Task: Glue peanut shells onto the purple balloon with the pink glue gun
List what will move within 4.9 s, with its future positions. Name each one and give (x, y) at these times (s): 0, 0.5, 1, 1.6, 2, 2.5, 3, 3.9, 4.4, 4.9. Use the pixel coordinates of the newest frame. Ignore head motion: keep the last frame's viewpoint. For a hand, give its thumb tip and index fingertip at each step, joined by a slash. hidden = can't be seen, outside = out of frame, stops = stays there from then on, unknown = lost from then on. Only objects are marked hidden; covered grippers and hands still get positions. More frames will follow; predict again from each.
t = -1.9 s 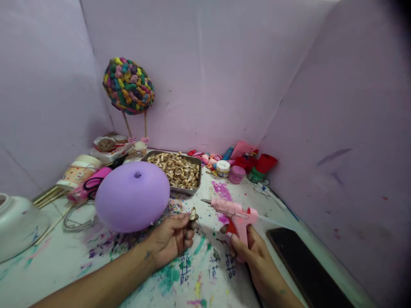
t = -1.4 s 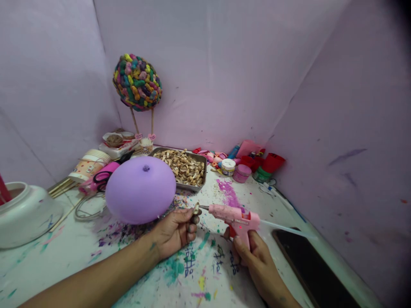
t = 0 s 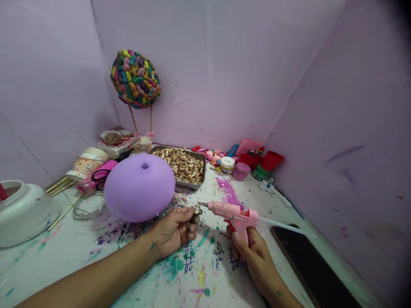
peanut shell half: (196, 211) (197, 209) (196, 208) (197, 208) (195, 210) (194, 206) stops
left hand: (197, 212)/(193, 215) (197, 212)/(193, 214) (196, 213)/(192, 215) (197, 210)/(194, 215) (197, 210)/(191, 212) (196, 207)/(192, 206) stops

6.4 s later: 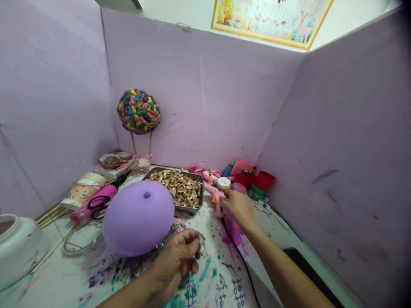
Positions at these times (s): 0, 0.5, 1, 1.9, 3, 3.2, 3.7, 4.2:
purple balloon: (138, 217) (138, 217) (138, 217) (169, 269) (163, 277) (168, 276) (170, 268) (174, 268)
peanut shell half: (202, 245) (152, 203) (102, 160) (138, 189) (140, 223) (152, 232) (146, 228) (110, 183)

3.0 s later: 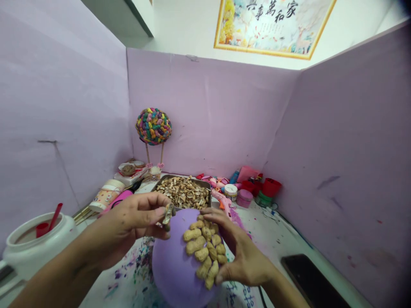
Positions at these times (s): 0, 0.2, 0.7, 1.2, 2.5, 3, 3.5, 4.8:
purple balloon: (185, 258) (188, 259) (188, 255) (190, 257) (189, 249) (189, 249) (192, 257) (187, 238)
peanut shell half: (168, 215) (176, 222) (173, 218) (147, 185) (179, 202) (179, 201) (189, 215) (181, 226)
left hand: (170, 214)/(174, 213) (181, 219)/(183, 222) (177, 214)/(180, 216) (148, 185)/(151, 182) (181, 200)/(181, 199) (182, 200)/(183, 197) (191, 214)/(192, 211) (176, 227)/(180, 231)
right hand: (219, 287)/(207, 217) (221, 307)/(203, 215) (219, 289)/(207, 216) (223, 283)/(209, 217) unknown

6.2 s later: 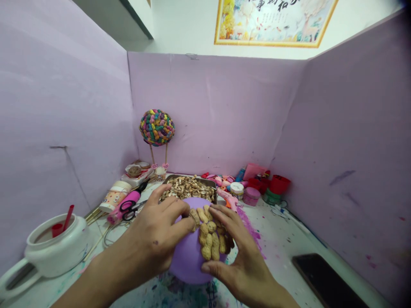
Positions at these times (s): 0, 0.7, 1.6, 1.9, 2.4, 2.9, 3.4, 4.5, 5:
purple balloon: (194, 240) (195, 242) (195, 225) (196, 226) (196, 223) (198, 227) (196, 224) (185, 233) (140, 227)
left hand: (182, 226)/(194, 228) (185, 231)/(197, 235) (188, 217)/(184, 201) (185, 217)/(187, 204) (187, 219)/(190, 217) (192, 223)/(196, 223) (188, 225)/(194, 218) (187, 214)/(181, 196) unknown
right hand: (203, 264)/(211, 212) (203, 267)/(211, 214) (208, 253)/(217, 212) (207, 254)/(217, 214) (209, 248)/(220, 212) (207, 251)/(219, 212) (209, 251)/(219, 213) (202, 255)/(212, 207) (163, 214)/(168, 198)

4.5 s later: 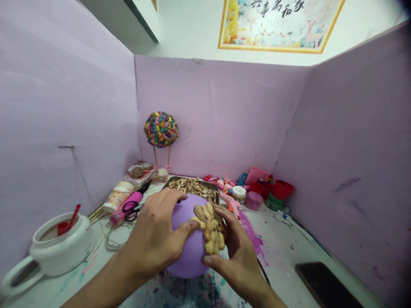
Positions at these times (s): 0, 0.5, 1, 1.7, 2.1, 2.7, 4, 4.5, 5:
purple balloon: (189, 236) (147, 224) (160, 202) stops
right hand: (206, 259)/(216, 211) (166, 216)/(171, 200) (192, 205)/(187, 201) (205, 200)/(202, 202) (212, 232)/(205, 235) (204, 222)/(202, 225) (207, 238)/(205, 240) (211, 224)/(213, 234) (206, 223)/(204, 227)

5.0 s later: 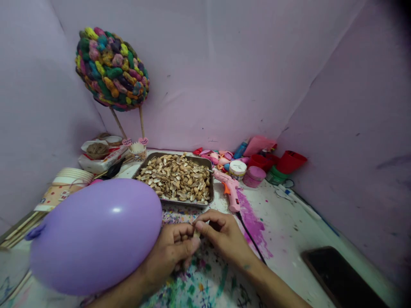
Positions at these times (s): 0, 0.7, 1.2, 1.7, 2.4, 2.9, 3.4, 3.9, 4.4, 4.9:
pink glue gun: (230, 187) (229, 185) (238, 177) (214, 193) (243, 231) (235, 238) (235, 238) (235, 238) (237, 237) (238, 236)
peanut shell half: (196, 233) (185, 216) (186, 216) (195, 231) (189, 220) (189, 222) (190, 222) stops
left hand: (201, 238)/(193, 249) (185, 218)/(182, 226) (186, 218)/(181, 228) (194, 229)/(192, 240) (185, 227)/(184, 228) (186, 227)/(184, 229) (187, 228)/(183, 231) (188, 228)/(184, 231) (188, 229)/(184, 232) (190, 228)/(186, 234)
right hand: (196, 224)/(193, 229) (230, 198)/(233, 194) (226, 200)/(224, 194) (196, 222)/(204, 214) (244, 251)/(232, 253) (235, 260)/(225, 246) (234, 261)/(226, 259) (233, 261)/(225, 254) (235, 260)/(226, 252) (235, 259)/(228, 258)

